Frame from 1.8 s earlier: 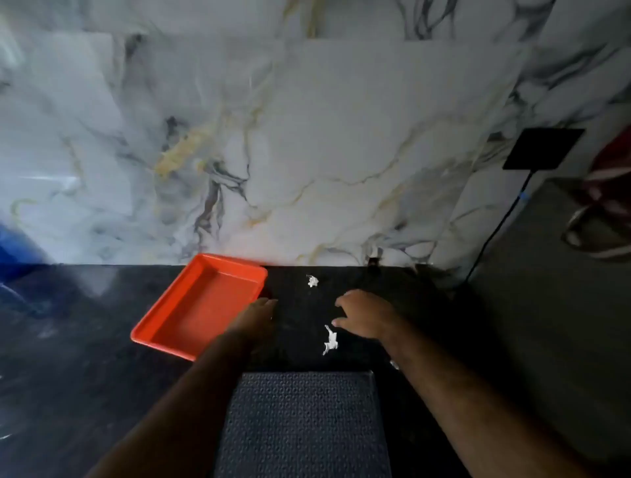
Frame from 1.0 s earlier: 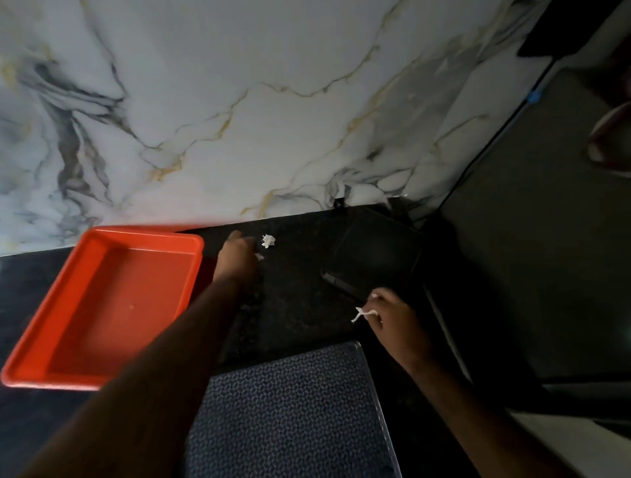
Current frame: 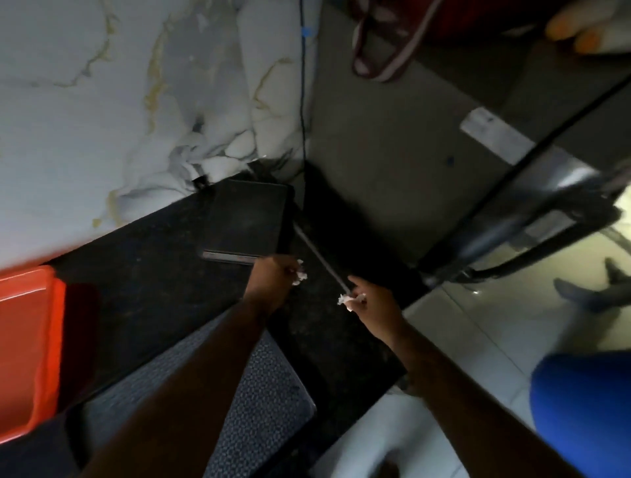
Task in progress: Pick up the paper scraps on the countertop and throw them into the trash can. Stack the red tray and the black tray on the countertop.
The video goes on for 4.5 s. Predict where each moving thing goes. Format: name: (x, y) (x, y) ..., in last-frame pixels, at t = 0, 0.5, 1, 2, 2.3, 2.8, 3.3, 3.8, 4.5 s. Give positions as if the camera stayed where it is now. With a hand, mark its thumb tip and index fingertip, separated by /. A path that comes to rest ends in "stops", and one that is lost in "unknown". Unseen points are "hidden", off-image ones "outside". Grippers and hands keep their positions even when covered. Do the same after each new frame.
crumpled white paper scrap: (300, 273) (489, 365) (423, 380) hidden hidden hidden hidden hidden hidden
twisted white paper scrap: (357, 299) (512, 369) (451, 393) hidden hidden hidden hidden hidden hidden
crumpled white paper scrap: (344, 300) (501, 365) (438, 385) hidden hidden hidden hidden hidden hidden
red plastic tray: (22, 350) (22, 350) (22, 350) (22, 350) (22, 350) (22, 350) (22, 350) (22, 350) outside
large black textured tray: (202, 404) (202, 404) (202, 404) (202, 404) (202, 404) (202, 404) (207, 404) (209, 422) (206, 424)
left hand: (301, 280)/(303, 276) (488, 364)/(486, 354) (425, 383)/(423, 378) (505, 364)/(483, 326) (472, 316)/(443, 269) (214, 360)/(156, 329) outside outside outside
right hand: (349, 304)/(350, 282) (501, 377)/(504, 370) (440, 390)/(439, 386) (524, 382)/(534, 360) (496, 330)/(514, 295) (278, 354)/(287, 288) (297, 383)/(298, 352) (223, 357)/(253, 358) (33, 400)/(23, 401)

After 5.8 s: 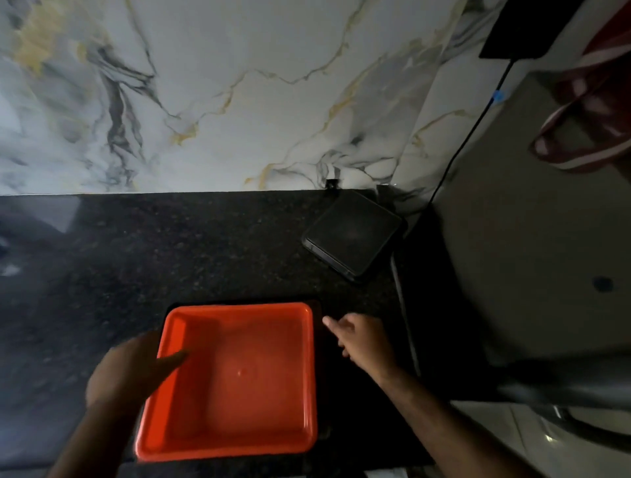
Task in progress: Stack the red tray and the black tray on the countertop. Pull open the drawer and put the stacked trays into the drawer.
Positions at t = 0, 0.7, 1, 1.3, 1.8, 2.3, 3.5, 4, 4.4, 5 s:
small black tray: (353, 235) (350, 233) (355, 205) (342, 257) (236, 392) (234, 374) (237, 380) stops
wire basket drawer: (278, 456) (278, 456) (278, 456) (278, 456) (278, 456) (278, 456) (278, 456) (273, 466) outside outside
left hand: (190, 352)/(167, 353) (337, 252)/(336, 256) (302, 217)/(319, 234) (277, 256)/(284, 256) (159, 418)/(156, 401) (200, 410)/(175, 381) outside outside outside outside
right hand: (328, 315)/(344, 334) (382, 201)/(395, 212) (425, 173)/(407, 190) (412, 217)/(402, 207) (291, 377)/(302, 360) (239, 403)/(276, 362) outside/(374, 450) outside/(365, 469) outside outside

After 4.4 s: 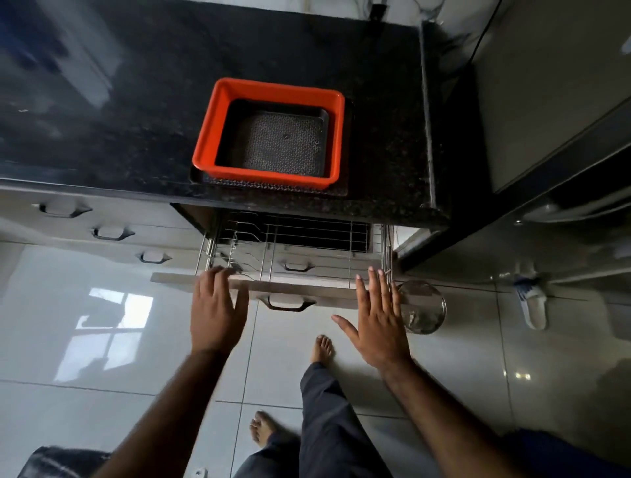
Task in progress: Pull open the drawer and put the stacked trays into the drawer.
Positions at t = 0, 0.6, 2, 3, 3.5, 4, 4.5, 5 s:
red plastic tray: (271, 134) (271, 134) (280, 142) (309, 285) (315, 273) (316, 273) (310, 290) (310, 290)
large black textured tray: (272, 142) (272, 142) (281, 152) (309, 287) (315, 276) (316, 275) (310, 294) (310, 294)
small black tray: (274, 140) (274, 140) (282, 148) (309, 286) (315, 274) (316, 273) (310, 292) (310, 292)
wire basket drawer: (290, 286) (290, 348) (290, 348) (290, 348) (290, 348) (290, 348) (290, 348) (283, 355)
left hand: (245, 283)/(235, 272) (223, 378)/(203, 343) (197, 155)/(194, 151) (237, 306)/(238, 300) (250, 288)/(250, 293) (255, 294)/(258, 298) (167, 340)/(121, 344) (142, 345)/(179, 350)
right hand: (336, 315)/(364, 277) (328, 412)/(361, 361) (366, 185)/(372, 173) (383, 307)/(378, 302) (380, 291)/(374, 297) (364, 284)/(372, 287) (428, 348)/(477, 352) (420, 354)/(384, 343)

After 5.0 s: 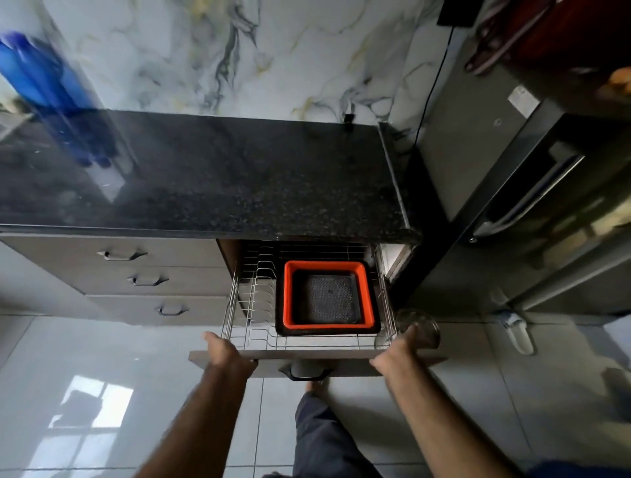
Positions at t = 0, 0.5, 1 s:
wire basket drawer: (311, 353) (307, 299) (309, 246)
left hand: (213, 324)/(232, 341) (227, 262)/(246, 282) (254, 214)/(266, 237)
right hand: (418, 319)/(391, 328) (398, 260)/(386, 283) (384, 210)/(365, 232)

